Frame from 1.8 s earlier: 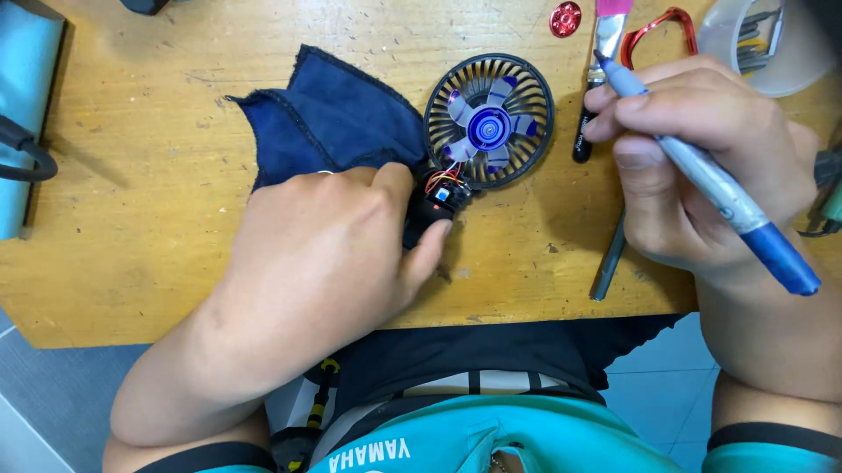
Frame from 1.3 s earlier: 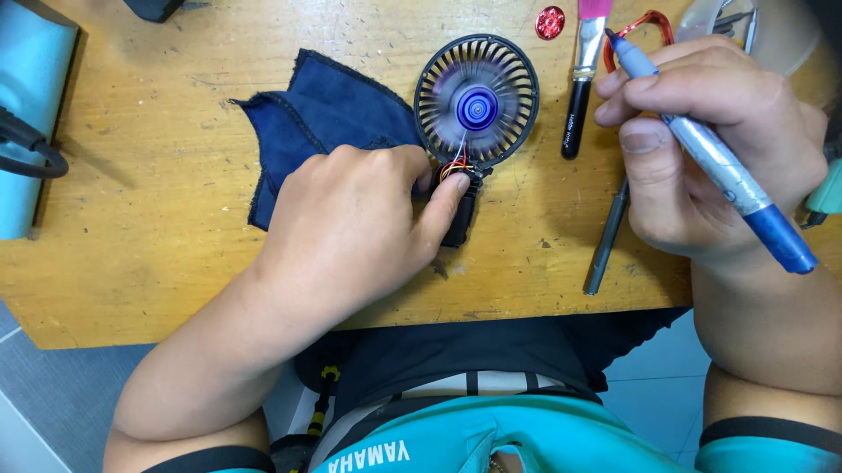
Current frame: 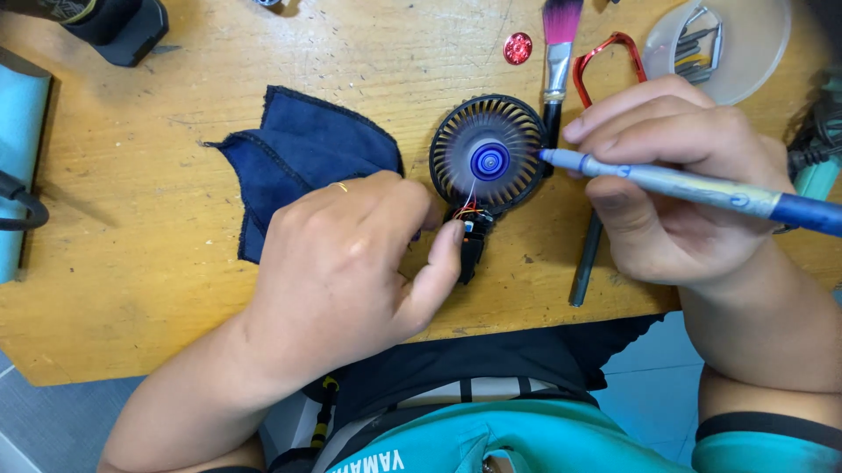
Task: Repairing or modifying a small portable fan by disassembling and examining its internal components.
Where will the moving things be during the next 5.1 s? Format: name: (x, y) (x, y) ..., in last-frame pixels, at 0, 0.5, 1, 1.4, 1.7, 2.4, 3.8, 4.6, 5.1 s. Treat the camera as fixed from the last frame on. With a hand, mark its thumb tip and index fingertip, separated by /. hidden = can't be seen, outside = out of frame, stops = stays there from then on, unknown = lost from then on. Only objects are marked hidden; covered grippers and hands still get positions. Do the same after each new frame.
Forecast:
blue and silver marker: (697, 189) (675, 202) (676, 202) (681, 194) (664, 298) (665, 198) (637, 227) stops
blue marker cap: hidden hidden hidden (431, 224) (461, 244) hidden hidden hidden hidden
left hand: (443, 222)/(416, 236) (456, 227)/(407, 260) (462, 223)/(409, 257) (467, 230)/(436, 232) (454, 261)/(482, 222) (483, 261)/(465, 237) (482, 269)/(471, 215) stops
right hand: (582, 177)/(610, 149) (560, 183)/(583, 167) (570, 188)/(594, 161) (581, 182)/(613, 152) (559, 305)/(599, 266) (561, 191)/(600, 162) (529, 205)/(551, 186) stops

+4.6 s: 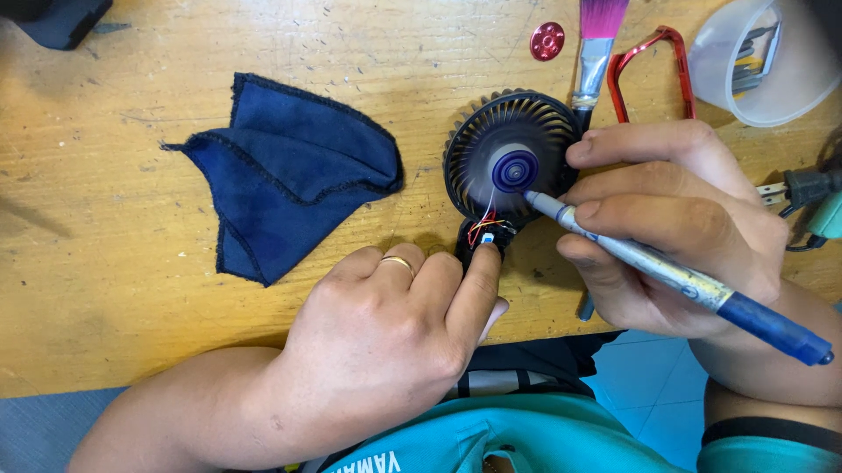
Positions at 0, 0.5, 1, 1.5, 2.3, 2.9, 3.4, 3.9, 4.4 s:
left hand: (490, 297)/(483, 237) (487, 299)/(483, 238) (484, 297)/(484, 235) (484, 299)/(486, 237) (493, 298)/(485, 240) (489, 206)/(491, 146) (513, 225)/(514, 169) stops

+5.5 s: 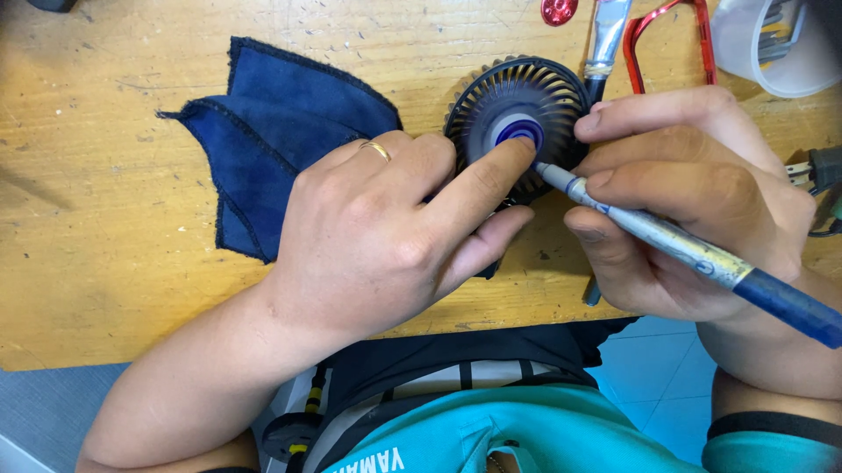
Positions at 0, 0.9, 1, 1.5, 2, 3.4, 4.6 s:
blue and silver marker: (691, 252) (689, 250) (689, 251) (688, 250) (689, 250) (710, 274) (833, 239)
black portable fan body: (510, 147) (511, 147) (511, 147) (511, 146) (512, 146) (508, 165) (508, 178)
blue marker cap: hidden hidden hidden hidden hidden (460, 226) (753, 141)
left hand: (517, 203)/(519, 139) (515, 205)/(516, 138) (515, 204)/(517, 137) (515, 206)/(517, 139) (515, 205)/(516, 138) (491, 217)/(499, 161) (499, 298)/(494, 223)
right hand: (557, 197)/(592, 184) (559, 197)/(595, 184) (558, 196)/(593, 187) (558, 197)/(596, 184) (559, 201)/(594, 188) (632, 277)/(683, 241) (760, 180)/(808, 168)

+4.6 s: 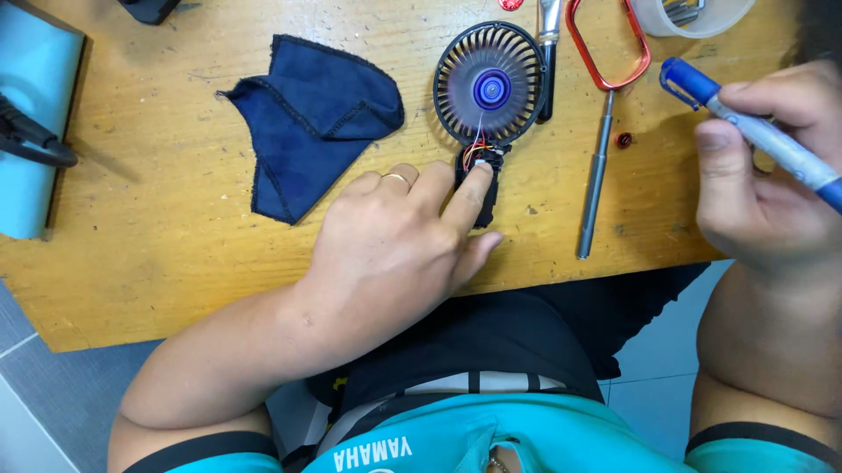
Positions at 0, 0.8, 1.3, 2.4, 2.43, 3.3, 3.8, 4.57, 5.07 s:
blue and silver marker: (763, 137) (715, 85) (670, 35) stops
black portable fan body: (484, 121) (481, 133) (477, 117) (482, 113) (481, 113) (471, 104) (471, 82) (460, 71) (454, 69)
clear and purple fan blade: (491, 89) (491, 89) (488, 81) (503, 88) (505, 87) (501, 88) (505, 69) (511, 78) (545, 124)
small silver motor: hidden hidden hidden hidden hidden (478, 91) (484, 78) (488, 86) (478, 70)
dark blue cloth: (311, 121) (311, 121) (311, 121) (300, 94) (300, 94) (277, 83) (278, 79) (262, 63) (262, 63)
blue marker cap: (688, 83) (684, 54) (681, 32) stops
left hand: (488, 227)/(475, 156) (415, 113)/(403, 101) (437, 129)/(409, 14) (459, 139)/(462, 8) (460, 138)/(457, 7) (475, 107)/(474, 64) (492, 94)/(480, 41) (495, 96)/(485, 69) (476, 87)/(469, 48)
right hand: (702, 113)/(733, 90) (558, 102)/(551, 44) (491, 124)/(478, 45) (509, 110)/(491, 68) (511, 110)/(493, 67) (504, 117)/(497, 67) (505, 99)/(510, 38) (517, 102)/(516, 61) (583, 156)/(544, 127)

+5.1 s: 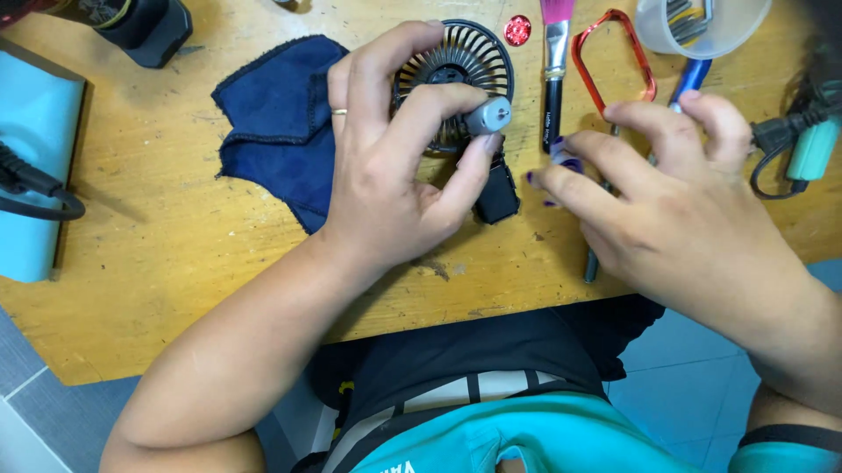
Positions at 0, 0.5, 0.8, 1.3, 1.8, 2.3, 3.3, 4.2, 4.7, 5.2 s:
black portable fan body: (464, 112) (478, 126) (478, 131) (477, 129) (475, 119) (475, 119) (464, 115) (477, 122) stops
small silver motor: (489, 116) (467, 99) (474, 102) (466, 107) hidden hidden hidden hidden hidden hidden
left hand: (486, 131)/(481, 97) (463, 119)/(457, 90) (468, 119)/(460, 92) (465, 118)/(467, 83) (467, 124)/(474, 82) (450, 144)/(451, 41) (407, 101)/(390, 36) (433, 108)/(451, 27) (436, 109)/(450, 26) (440, 106)/(448, 31)
right hand: (593, 191)/(554, 164) outside outside/(655, 27) (511, 108)/(508, 85) (506, 117)/(515, 103) (498, 113)/(497, 99) (499, 91)/(511, 61) (486, 104)/(490, 90) (494, 111)/(500, 91) (500, 116)/(498, 100)

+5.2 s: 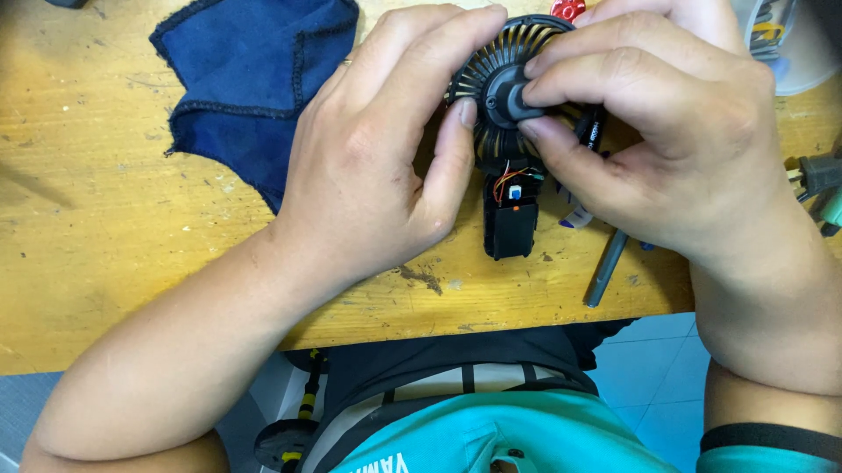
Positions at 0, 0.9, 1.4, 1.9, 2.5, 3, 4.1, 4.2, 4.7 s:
black portable fan body: (510, 134) (515, 140) (508, 151) (500, 109) (486, 94) (494, 94) (494, 96) (496, 100) (499, 115)
black round motor cover: (510, 97) (522, 94) (502, 104) (482, 65) (461, 41) (477, 82) (488, 99) (494, 107) (474, 58)
left hand: (462, 105)/(493, 13) (487, 161)/(461, 65) (500, 136)/(505, 61) (477, 107)/(477, 6) (456, 86)/outside (479, 137)/(440, 8) (492, 157)/(440, 29) (495, 158)/(442, 35) (463, 100)/(462, 9)
right hand: (531, 121)/(534, 104) (540, 119)/(549, 89) (617, 122)/(626, 96) (547, 161)/(545, 146) (572, 144)/(565, 121) (573, 140)/(574, 123) (573, 133)/(577, 122) (574, 135)/(584, 123) (570, 147)/(575, 118)

